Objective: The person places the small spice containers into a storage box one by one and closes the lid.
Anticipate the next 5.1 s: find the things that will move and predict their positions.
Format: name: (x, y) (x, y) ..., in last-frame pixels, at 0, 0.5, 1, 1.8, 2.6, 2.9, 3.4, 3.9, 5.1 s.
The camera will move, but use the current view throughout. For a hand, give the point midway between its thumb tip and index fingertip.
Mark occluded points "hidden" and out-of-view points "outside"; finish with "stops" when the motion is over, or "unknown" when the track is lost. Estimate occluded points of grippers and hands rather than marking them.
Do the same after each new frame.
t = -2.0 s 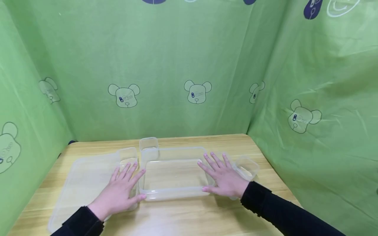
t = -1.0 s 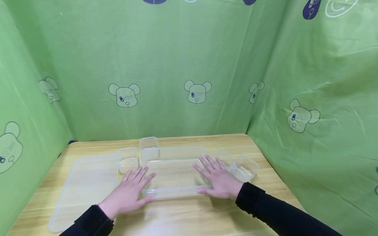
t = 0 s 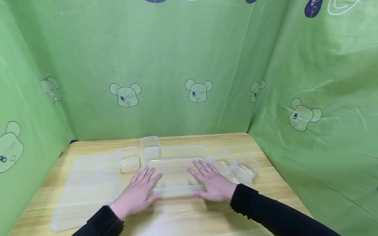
left hand: (172, 182) (173, 182) (175, 184) (173, 189) (171, 192) stops
right hand: (199, 179) (196, 180) (196, 181) (197, 184) (207, 189) (207, 189) (205, 190) (207, 183) (226, 171)

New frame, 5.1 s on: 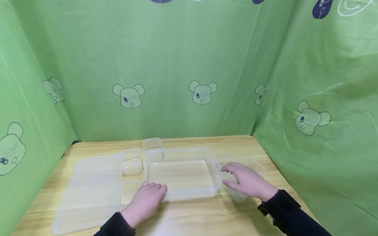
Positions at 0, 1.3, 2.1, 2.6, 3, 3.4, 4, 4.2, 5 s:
small clear plastic spice container: (241, 188) (242, 185) (242, 186) (242, 185) (242, 183) (243, 178) (240, 167) (237, 163) (226, 152)
right hand: (231, 175) (240, 185) (242, 186) (244, 186) (244, 183) (246, 178) (243, 167) (241, 163) (231, 154)

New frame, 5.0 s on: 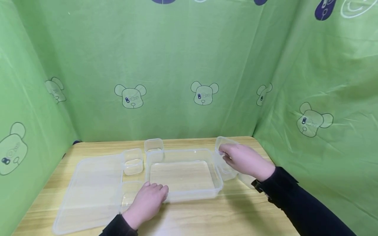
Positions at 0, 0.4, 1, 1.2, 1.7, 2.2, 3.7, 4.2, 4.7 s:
small clear plastic spice container: (227, 153) (220, 150) (212, 152) (210, 153) (205, 157) (204, 160) (204, 164) stops
right hand: (232, 155) (226, 153) (218, 154) (216, 155) (213, 159) (213, 163) (213, 169) stops

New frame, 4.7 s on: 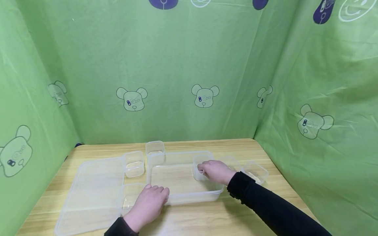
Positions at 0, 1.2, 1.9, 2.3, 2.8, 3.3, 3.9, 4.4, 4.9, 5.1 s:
right hand: (215, 172) (213, 169) (212, 171) (211, 169) (215, 167) (223, 164) (237, 163) (246, 163) (253, 167) (254, 169)

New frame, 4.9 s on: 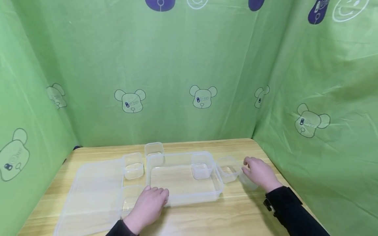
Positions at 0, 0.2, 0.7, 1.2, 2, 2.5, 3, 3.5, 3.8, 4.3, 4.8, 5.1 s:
small clear plastic spice container: (253, 176) (253, 176) (252, 175) (252, 175) (252, 176) (255, 175) (255, 169) (251, 160) (242, 156) (226, 151) (212, 150) (205, 151)
right hand: (252, 166) (253, 168) (251, 172) (252, 174) (255, 172) (259, 170) (259, 164) (252, 157) (245, 155) (230, 152) (217, 152) (210, 153)

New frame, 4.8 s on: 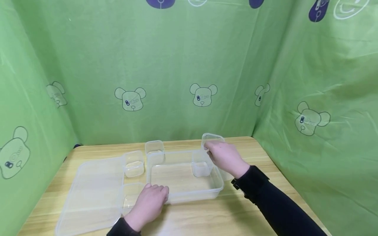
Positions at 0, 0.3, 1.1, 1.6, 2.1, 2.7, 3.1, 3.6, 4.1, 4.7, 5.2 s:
small clear plastic spice container: (213, 148) (205, 150) (189, 155) (185, 157) (182, 159) (183, 162) (184, 163) stops
right hand: (217, 150) (210, 151) (194, 159) (191, 161) (189, 162) (190, 163) (191, 165) (191, 169) stops

